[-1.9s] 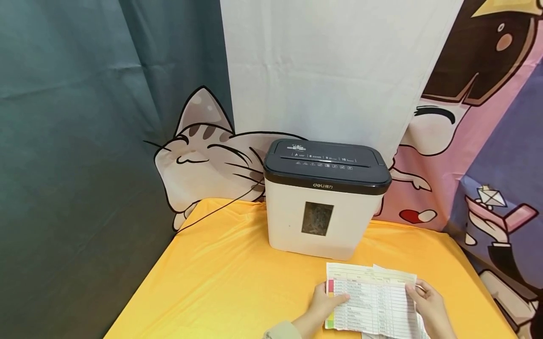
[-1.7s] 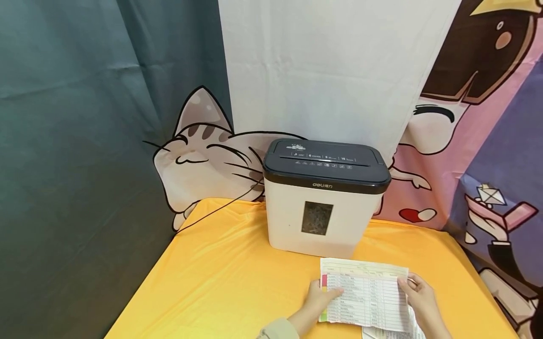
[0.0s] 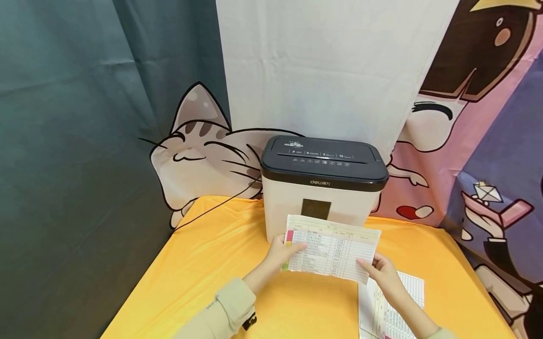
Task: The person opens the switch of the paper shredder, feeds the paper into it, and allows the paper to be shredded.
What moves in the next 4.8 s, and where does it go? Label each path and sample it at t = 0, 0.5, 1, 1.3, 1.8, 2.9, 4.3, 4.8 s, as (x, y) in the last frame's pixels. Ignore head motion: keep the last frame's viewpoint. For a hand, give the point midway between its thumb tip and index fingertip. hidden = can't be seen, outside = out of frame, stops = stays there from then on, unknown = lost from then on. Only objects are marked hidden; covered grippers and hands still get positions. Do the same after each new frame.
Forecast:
printed paper sheet with colored tabs: (331, 248) (335, 235) (335, 219) (332, 212) (329, 195) (334, 149) (328, 143) (326, 139)
left hand: (306, 243) (308, 229) (307, 213) (303, 204) (295, 191) (284, 147) (286, 141) (282, 131)
right hand: (356, 257) (362, 244) (366, 226) (367, 218) (365, 199) (377, 151) (371, 141) (367, 145)

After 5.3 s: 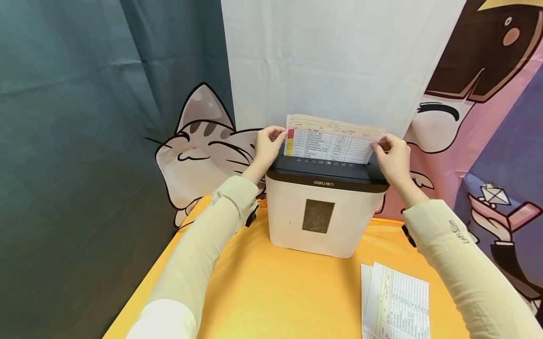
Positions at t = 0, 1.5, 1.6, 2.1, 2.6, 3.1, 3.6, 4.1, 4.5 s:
printed paper sheet with colored tabs: (333, 140) (332, 139) (333, 143) (336, 137) (336, 142) (336, 144) (332, 151) (329, 155) (319, 158)
left hand: (287, 130) (286, 131) (286, 133) (289, 139) (288, 143) (295, 139) (298, 140) (296, 147) (296, 151)
right hand: (374, 144) (374, 138) (374, 139) (378, 140) (375, 144) (375, 146) (371, 151) (366, 157) (364, 157)

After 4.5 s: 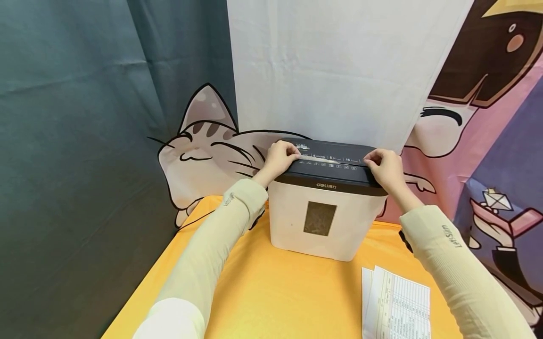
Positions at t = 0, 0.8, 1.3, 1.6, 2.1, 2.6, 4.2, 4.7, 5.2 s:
left hand: (300, 153) (296, 151) (293, 156) (291, 162) (297, 182) (315, 217) (362, 293) (374, 317) (375, 321)
right hand: (367, 160) (370, 160) (372, 164) (379, 168) (398, 190) (414, 224) (442, 302) unknown

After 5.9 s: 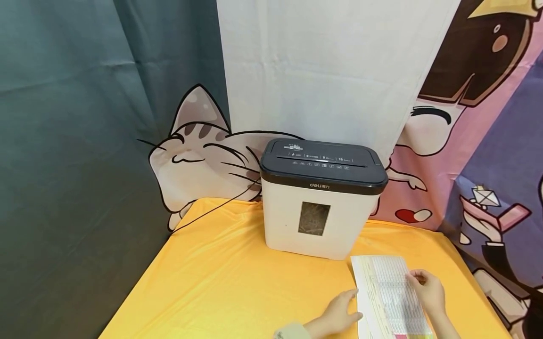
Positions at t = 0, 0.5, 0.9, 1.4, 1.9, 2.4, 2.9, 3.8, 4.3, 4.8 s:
printed paper sheet with colored tabs: (388, 299) (376, 294) (367, 292) (355, 286) (342, 272) (329, 262) (323, 247) (326, 236) (325, 228) (327, 210)
left hand: (362, 305) (340, 267) (338, 258) (335, 271) (322, 264) (306, 256) (298, 243) (299, 231) (299, 224) (285, 210)
right hand: (411, 278) (385, 265) (366, 260) (351, 259) (352, 255) (367, 248) (356, 250) (353, 240) (361, 229) (369, 214)

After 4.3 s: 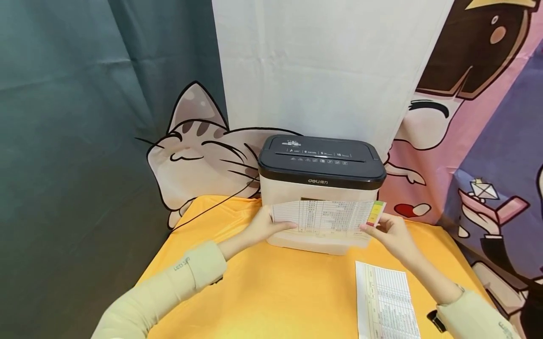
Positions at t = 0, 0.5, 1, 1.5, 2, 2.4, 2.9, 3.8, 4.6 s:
printed paper sheet with colored tabs: (323, 223) (325, 205) (330, 174) (332, 141) (326, 140) (325, 138) (324, 143) (322, 143) (322, 149)
left hand: (298, 220) (284, 206) (281, 173) (291, 135) (289, 135) (290, 133) (287, 140) (283, 136) (284, 144)
right hand: (360, 224) (367, 209) (380, 173) (380, 144) (373, 142) (371, 141) (369, 148) (366, 146) (364, 157)

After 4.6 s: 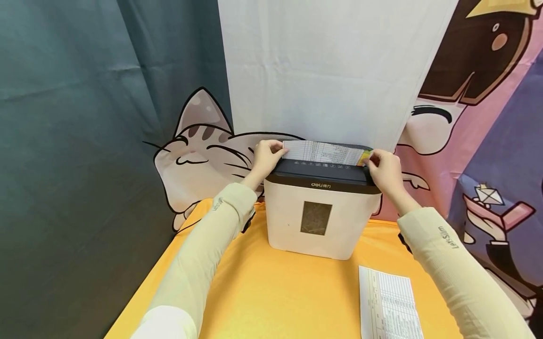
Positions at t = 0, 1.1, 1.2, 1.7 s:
left hand: (287, 148) (289, 149) (290, 148) (300, 161)
right hand: (367, 161) (365, 163) (366, 164) (376, 170)

